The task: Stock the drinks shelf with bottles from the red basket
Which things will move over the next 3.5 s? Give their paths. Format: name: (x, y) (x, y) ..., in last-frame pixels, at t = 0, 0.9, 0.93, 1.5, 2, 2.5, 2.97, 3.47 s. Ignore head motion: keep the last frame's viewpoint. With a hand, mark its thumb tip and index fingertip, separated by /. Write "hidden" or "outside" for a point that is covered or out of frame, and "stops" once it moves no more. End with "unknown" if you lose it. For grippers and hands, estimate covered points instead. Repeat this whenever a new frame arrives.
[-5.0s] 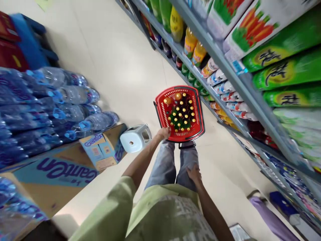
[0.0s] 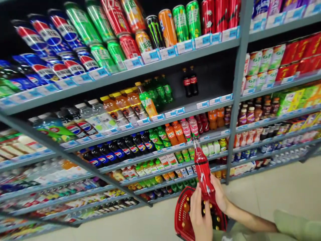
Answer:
red Sting drink bottle: (203, 171) (201, 179) (202, 180) (208, 183) (204, 183) (209, 178) (211, 181) (212, 185)
left hand: (202, 202)/(199, 189) (202, 201)/(195, 193) (202, 201)/(195, 193) (201, 200)/(208, 196) (199, 197)/(212, 211) (206, 195)/(200, 191) (208, 199)/(206, 196) (210, 204)/(213, 203)
right hand: (212, 177)/(205, 177) (197, 191)/(198, 175) (197, 192)/(198, 175) (210, 162)/(203, 164) (214, 159)/(204, 161) (215, 154)/(204, 157) (216, 153)/(208, 155) (217, 153)/(211, 160)

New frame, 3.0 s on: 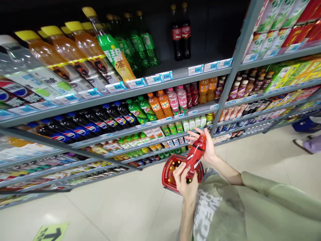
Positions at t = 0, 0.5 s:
left hand: (191, 169)/(189, 167) (193, 172)/(196, 172)

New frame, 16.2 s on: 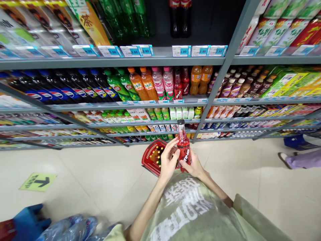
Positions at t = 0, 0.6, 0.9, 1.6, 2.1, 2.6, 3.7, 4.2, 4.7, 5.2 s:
red Sting drink bottle: (184, 148) (181, 149) (178, 152) (176, 156) (175, 155) (175, 155) (176, 147) (175, 147) (175, 150) (177, 148)
left hand: (179, 149)/(179, 141) (178, 146)/(178, 141) (179, 144)/(174, 140) (168, 143)/(162, 136) (167, 140)/(163, 135) (166, 138)/(163, 135) stops
right hand: (179, 161)/(181, 150) (178, 164)/(179, 151) (176, 167)/(177, 154) (185, 162)/(171, 156) (184, 165)/(173, 156) (184, 165)/(175, 157) (175, 164)/(184, 151) (176, 164)/(183, 153) (181, 163)/(179, 155) (185, 155)/(176, 156)

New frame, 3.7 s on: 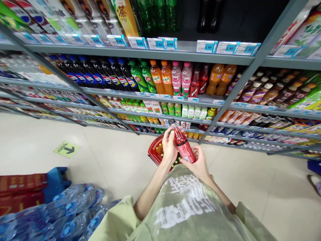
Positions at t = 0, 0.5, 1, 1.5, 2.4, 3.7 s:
red Sting drink bottle: (183, 144) (183, 144) (183, 147) (185, 145) (187, 149) (199, 141)
left hand: (174, 131)/(173, 128) (174, 131)/(173, 127) (174, 131)/(174, 128) (176, 132)/(174, 129) (183, 136)/(188, 134) (191, 146)/(193, 139)
right hand: (180, 160)/(191, 150) (181, 160)/(189, 151) (187, 160)/(185, 153) (192, 154)/(182, 153) unknown

